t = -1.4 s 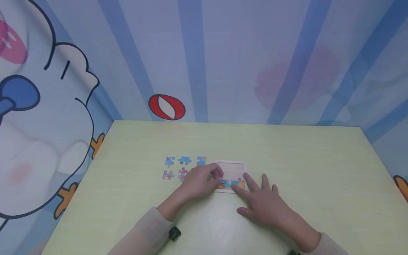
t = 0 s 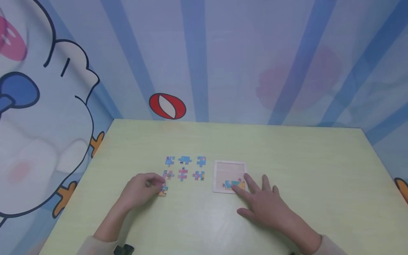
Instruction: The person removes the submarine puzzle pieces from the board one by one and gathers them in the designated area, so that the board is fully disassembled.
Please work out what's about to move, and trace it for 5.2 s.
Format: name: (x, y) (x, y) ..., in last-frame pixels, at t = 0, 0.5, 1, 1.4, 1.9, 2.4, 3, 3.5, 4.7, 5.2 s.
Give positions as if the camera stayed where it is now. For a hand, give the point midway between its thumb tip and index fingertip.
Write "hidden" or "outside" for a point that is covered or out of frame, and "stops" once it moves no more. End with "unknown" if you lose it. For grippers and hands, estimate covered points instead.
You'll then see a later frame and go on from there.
blue and teal edge puzzle piece: (229, 184) (229, 184) (229, 184) (229, 184) (229, 184) (229, 184) (231, 185) (231, 184) (181, 191) (181, 191)
left hand: (166, 179) (166, 179) (176, 175) (204, 173) (224, 176) (225, 180) (225, 180) (224, 176) (178, 182) (177, 181)

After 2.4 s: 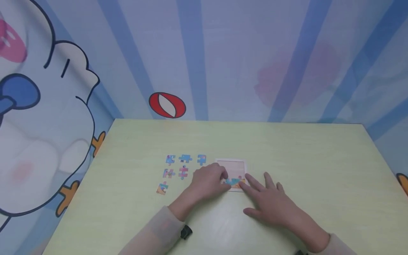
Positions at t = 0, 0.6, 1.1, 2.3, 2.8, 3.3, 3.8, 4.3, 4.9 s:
blue and teal edge puzzle piece: (232, 183) (232, 182) (231, 182) (182, 189) stops
left hand: (225, 178) (225, 178) (225, 174) (179, 180) (178, 180) (191, 177) (221, 171) (233, 175) (233, 177)

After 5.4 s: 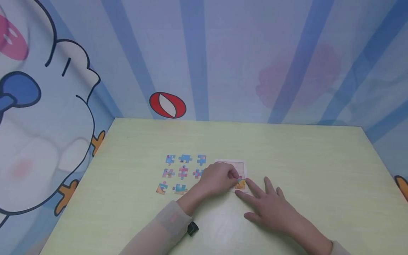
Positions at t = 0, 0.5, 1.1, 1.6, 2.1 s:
mostly orange corner puzzle piece: (240, 183) (233, 180) (199, 183) (197, 189) (197, 189)
left hand: (234, 175) (228, 171) (197, 175) (194, 180) (194, 180)

